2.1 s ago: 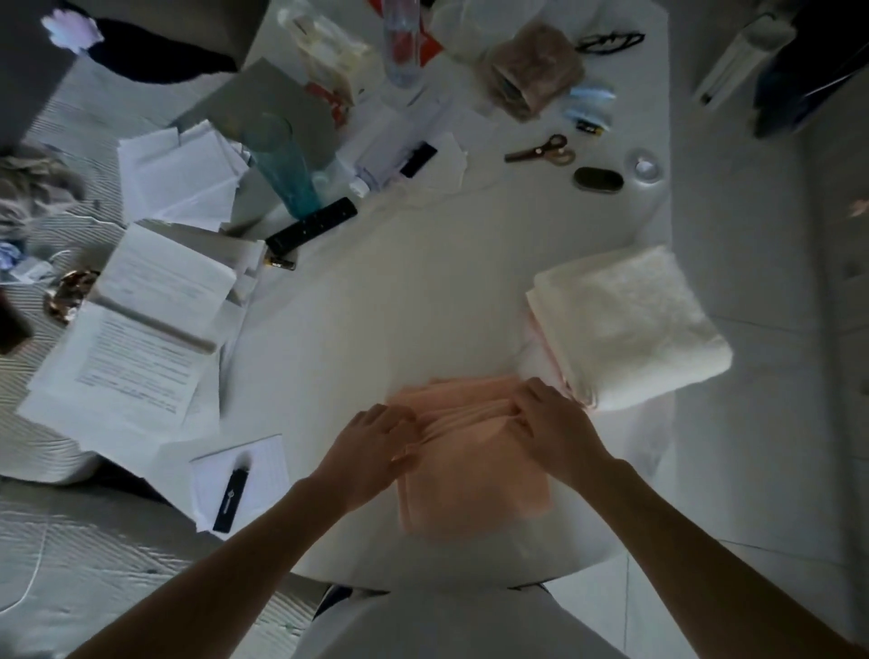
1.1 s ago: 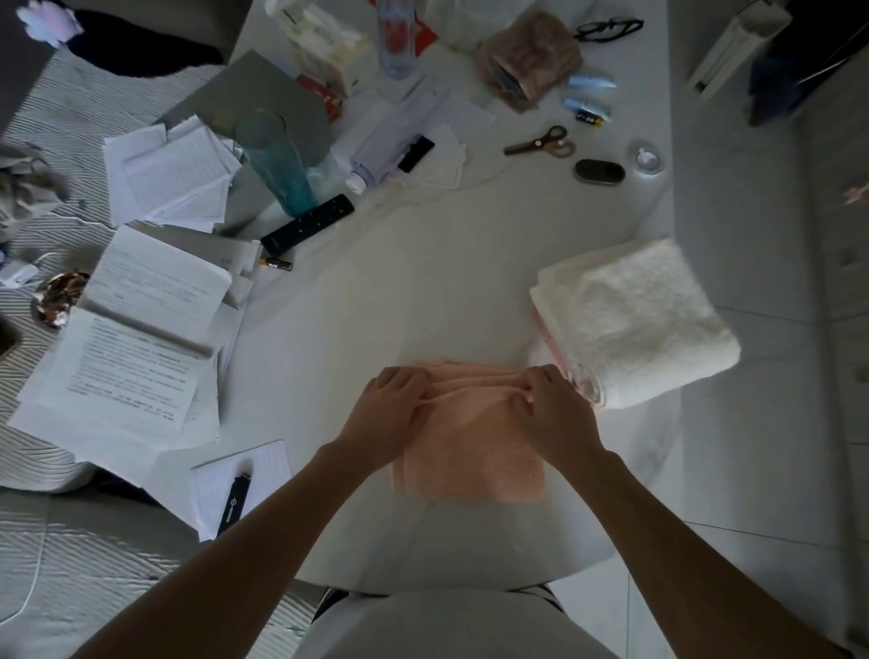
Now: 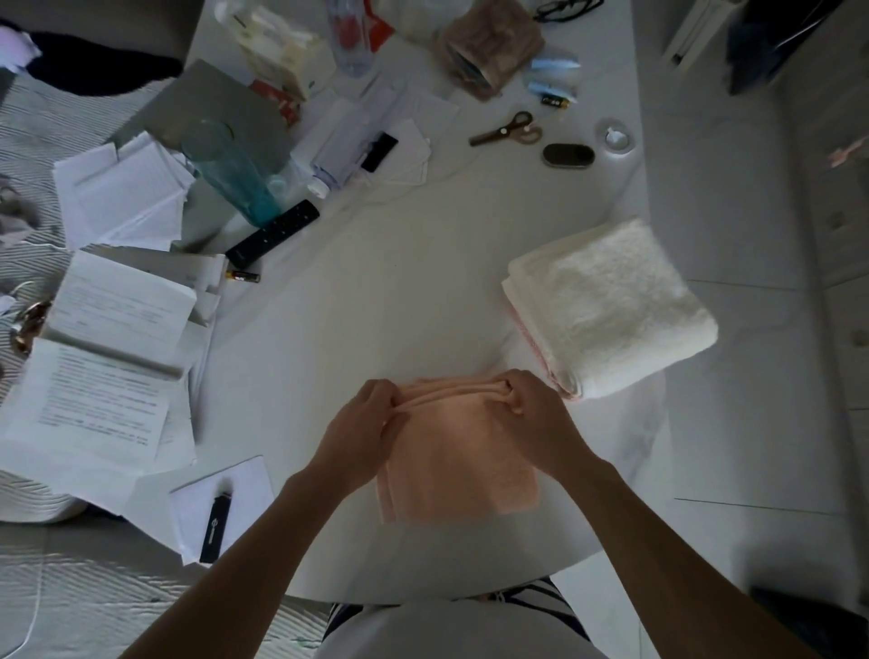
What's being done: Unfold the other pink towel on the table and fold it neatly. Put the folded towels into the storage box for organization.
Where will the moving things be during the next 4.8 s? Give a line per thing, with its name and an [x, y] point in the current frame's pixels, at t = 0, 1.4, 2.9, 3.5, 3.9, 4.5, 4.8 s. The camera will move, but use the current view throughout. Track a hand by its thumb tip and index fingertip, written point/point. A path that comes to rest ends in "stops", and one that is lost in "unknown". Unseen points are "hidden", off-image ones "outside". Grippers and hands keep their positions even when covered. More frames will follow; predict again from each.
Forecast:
folded orange towels: [455, 450] [604, 294] [839, 71] outside outside outside outside
folded white towels: [611, 307] [629, 375] [856, 141] outside outside outside outside
left hand: [405, 412]/[397, 404] [573, 311]/[514, 337] [809, 62]/[753, 104] outside outside outside outside
right hand: [492, 398]/[492, 394] [657, 278]/[649, 289] outside outside outside outside outside

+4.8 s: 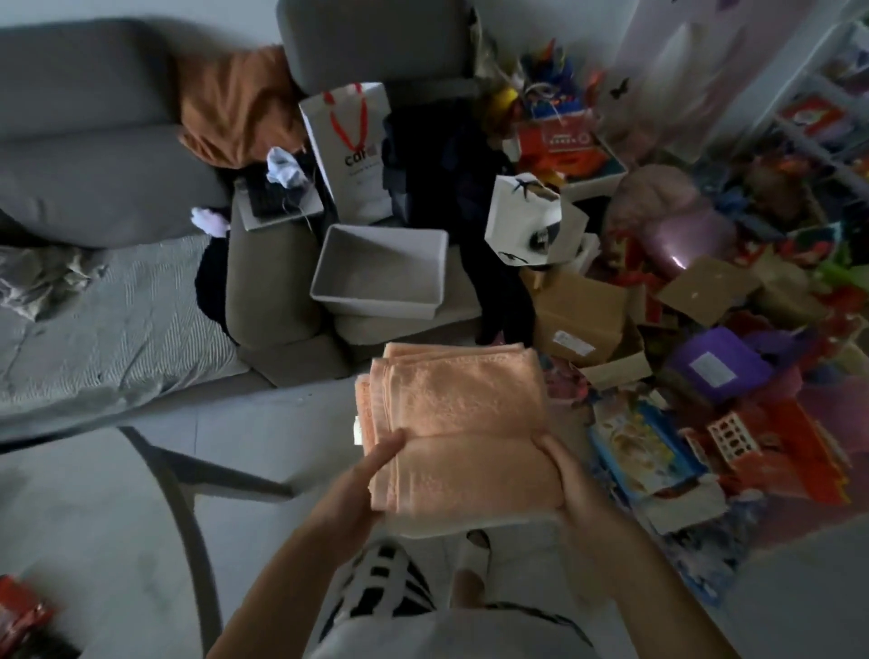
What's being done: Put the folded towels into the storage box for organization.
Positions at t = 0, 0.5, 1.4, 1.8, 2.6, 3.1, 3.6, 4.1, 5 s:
folded orange towels: [459, 431] [351, 238] [245, 221] [247, 226] [310, 188] [358, 267] [355, 282] [352, 267] [343, 252]
folded white towels: [462, 524] [373, 315] hidden hidden [245, 259] [245, 259] [245, 259] [245, 259] [249, 238]
left hand: [403, 438]/[420, 450] [309, 234]/[328, 260] [220, 228]/[232, 248] [222, 237]/[229, 255] [278, 200]/[273, 185] [344, 287]/[347, 276] [350, 305]/[340, 289] [342, 270]/[342, 266] [216, 214]/[228, 218]
right hand: [529, 434]/[509, 447] [401, 247]/[393, 261] [281, 218]/[284, 231] [275, 225]/[279, 233] [332, 212]/[341, 221] [402, 279]/[421, 277] [387, 268]/[404, 261] [373, 290]/[383, 290] [273, 212]/[272, 216]

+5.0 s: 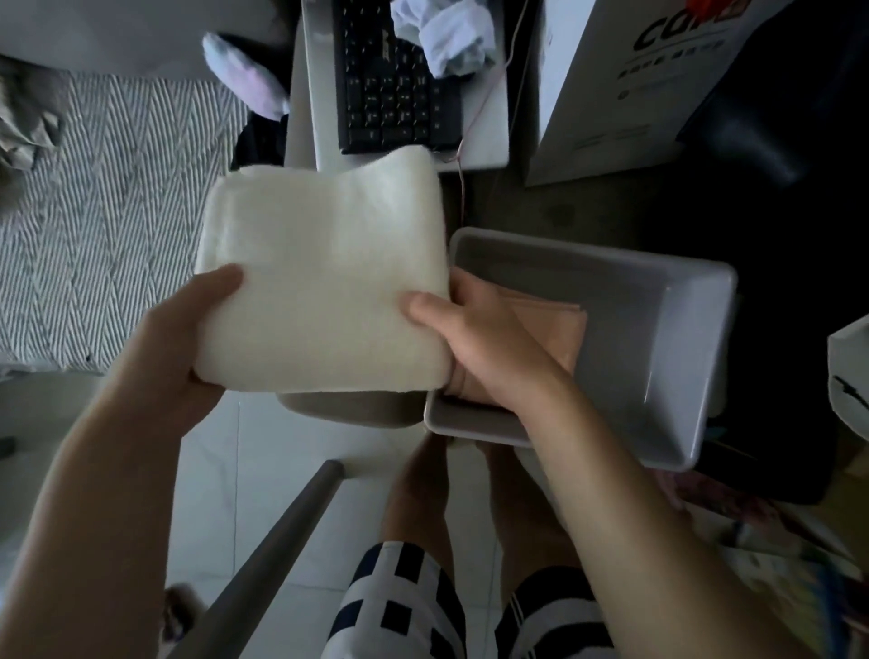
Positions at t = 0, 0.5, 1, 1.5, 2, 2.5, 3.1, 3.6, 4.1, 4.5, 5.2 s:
folded orange towels: [532, 340] [532, 340] [532, 348] [526, 348] [529, 348] [532, 352] [530, 357] [531, 358] [529, 348] [540, 349] [516, 355]
folded white towels: [326, 279] [618, 358] [613, 361] [615, 361] [619, 360] [639, 364] [634, 364] [635, 362] [625, 346] [639, 349] [640, 352]
fluffy pink towel: [360, 275] [360, 275] [360, 275] [360, 275] [360, 275] [360, 275] [360, 275] [360, 275] [360, 275] [360, 275] [394, 359]
left hand: [238, 272]/[274, 264] [572, 403]/[557, 379] [553, 394]/[548, 348] [525, 387]/[528, 346] [575, 413]/[570, 393] [587, 420]/[580, 373] [576, 429]/[570, 381] [563, 418]/[568, 381] [495, 375]/[516, 333] [510, 377]/[505, 348] [340, 364]/[340, 362]
right hand: [401, 303]/[394, 283] [625, 403]/[653, 380] [568, 373]/[581, 331] [588, 358]/[593, 330] [559, 350]/[592, 329] [574, 351]/[609, 333] [586, 381]/[603, 346] [629, 394]/[645, 364] [590, 386]/[612, 341] [572, 381]/[597, 342] [448, 390]/[444, 381]

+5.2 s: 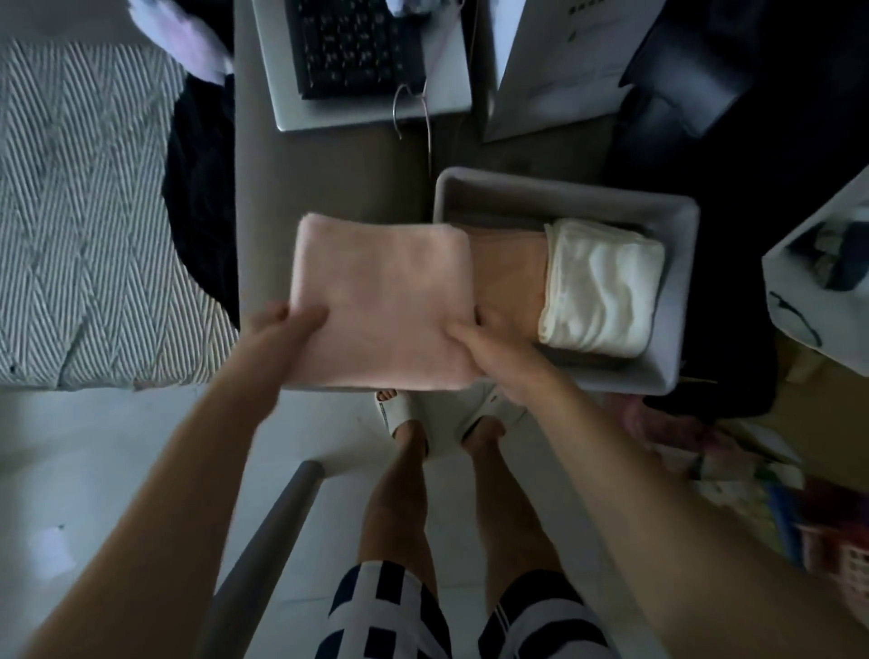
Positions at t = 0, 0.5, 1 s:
fluffy pink towel: [383, 304] [513, 285] [504, 300]
left hand: [329, 308]/[325, 315] [462, 325]/[461, 311] [526, 285]/[482, 245]
right hand: [443, 327]/[436, 321] [554, 310]/[551, 320] [551, 339]/[553, 350]

